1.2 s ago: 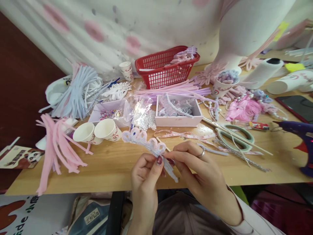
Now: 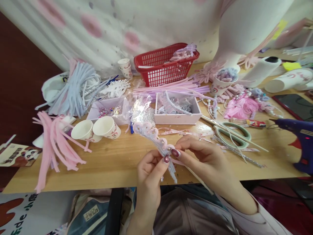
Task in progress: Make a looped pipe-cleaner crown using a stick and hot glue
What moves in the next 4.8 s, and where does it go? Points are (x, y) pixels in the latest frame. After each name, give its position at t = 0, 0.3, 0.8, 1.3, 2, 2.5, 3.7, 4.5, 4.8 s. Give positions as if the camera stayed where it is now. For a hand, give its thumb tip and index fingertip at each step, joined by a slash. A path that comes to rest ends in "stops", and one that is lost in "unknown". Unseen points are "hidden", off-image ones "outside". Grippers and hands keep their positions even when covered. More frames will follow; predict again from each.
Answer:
pink and blue looped pipe-cleaner crown: (159, 145) (160, 146) (169, 155) (168, 158) (169, 158) (167, 154) (157, 147) (142, 142) (149, 144)
left hand: (169, 154)/(168, 154) (168, 154)/(167, 157) (174, 164)/(172, 168) (182, 171)/(173, 179) (186, 173)/(177, 182) (180, 171)/(175, 176) (165, 159)/(164, 159) (155, 150)/(152, 151) (161, 155)/(160, 156)
right hand: (171, 151)/(171, 154) (176, 155)/(169, 157) (183, 159)/(175, 156) (180, 165)/(178, 160) (183, 165)/(181, 160) (184, 163)/(181, 157) (181, 153)/(177, 141) (207, 140)/(213, 146) (203, 145)/(204, 149)

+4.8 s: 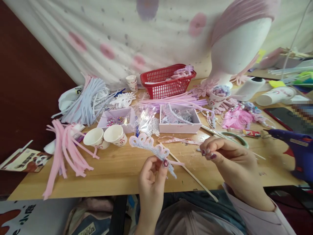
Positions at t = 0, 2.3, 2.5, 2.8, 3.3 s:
left hand: (167, 160)/(166, 162) (161, 162)/(156, 157) (160, 162)/(156, 158) (161, 162)/(157, 159) (165, 159)/(161, 159)

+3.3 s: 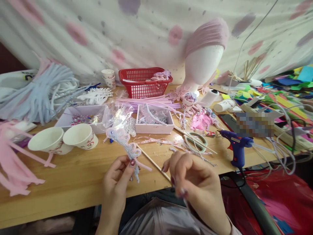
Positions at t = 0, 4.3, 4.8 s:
pink and blue looped pipe-cleaner crown: (127, 147) (140, 152) (141, 151)
left hand: (138, 160)/(135, 160) (148, 167)/(145, 166) (149, 166)/(146, 166)

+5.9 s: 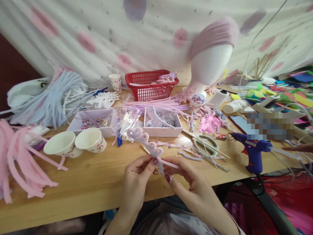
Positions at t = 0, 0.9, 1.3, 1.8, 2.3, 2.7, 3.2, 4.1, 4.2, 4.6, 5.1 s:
pink and blue looped pipe-cleaner crown: (149, 148) (146, 153) (146, 155) (143, 155) (141, 157) (140, 155) (140, 157) (138, 156) (138, 155) (137, 156) (135, 155)
blue hot glue gun: (253, 147) (253, 147) (253, 147) (258, 146) (237, 161) (203, 185) (205, 185) (208, 192) (208, 192) (201, 190) (201, 188)
left hand: (159, 159)/(157, 155) (156, 159)/(152, 161) (154, 161)/(148, 164) (152, 159)/(145, 165) (149, 160)/(144, 167) (148, 161)/(144, 168) (147, 161)/(142, 166) (145, 159)/(140, 165) (144, 159)/(140, 165) (145, 161)/(139, 165) (143, 159)/(137, 165)
right hand: (167, 174)/(161, 161) (165, 171)/(165, 160) (221, 182)/(227, 193) (244, 142)/(243, 147) unknown

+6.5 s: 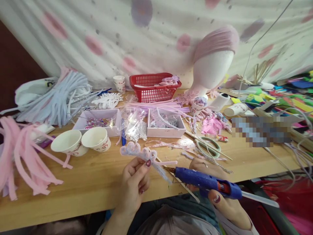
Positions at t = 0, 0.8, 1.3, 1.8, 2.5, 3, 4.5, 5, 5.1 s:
blue hot glue gun: (207, 183) (204, 182) (201, 182) (204, 186) (210, 192) (211, 193) (251, 169) (263, 148) (263, 148)
right hand: (212, 195)/(195, 193) (208, 196)/(196, 193) (203, 194)/(195, 191) (206, 201)/(200, 198) (214, 208)/(205, 202) (215, 209)/(206, 203) (238, 157)/(233, 169) (245, 140)/(248, 151) (246, 146)/(251, 155)

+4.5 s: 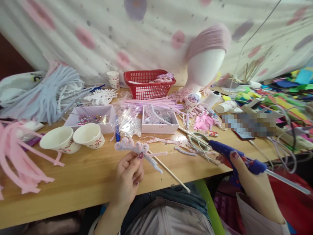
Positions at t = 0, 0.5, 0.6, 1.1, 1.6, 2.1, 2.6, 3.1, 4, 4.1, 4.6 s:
blue hot glue gun: (236, 159) (249, 141) (248, 141) (245, 144) stops
right hand: (226, 149)/(222, 161) (234, 135)/(236, 144) (234, 140)/(238, 148) (198, 168)/(196, 161) (168, 161)/(162, 160) (168, 167)/(159, 165) (161, 170)/(159, 166) (161, 168)/(158, 169) (162, 168)/(161, 169) (162, 168)/(161, 169) (165, 163)/(163, 163)

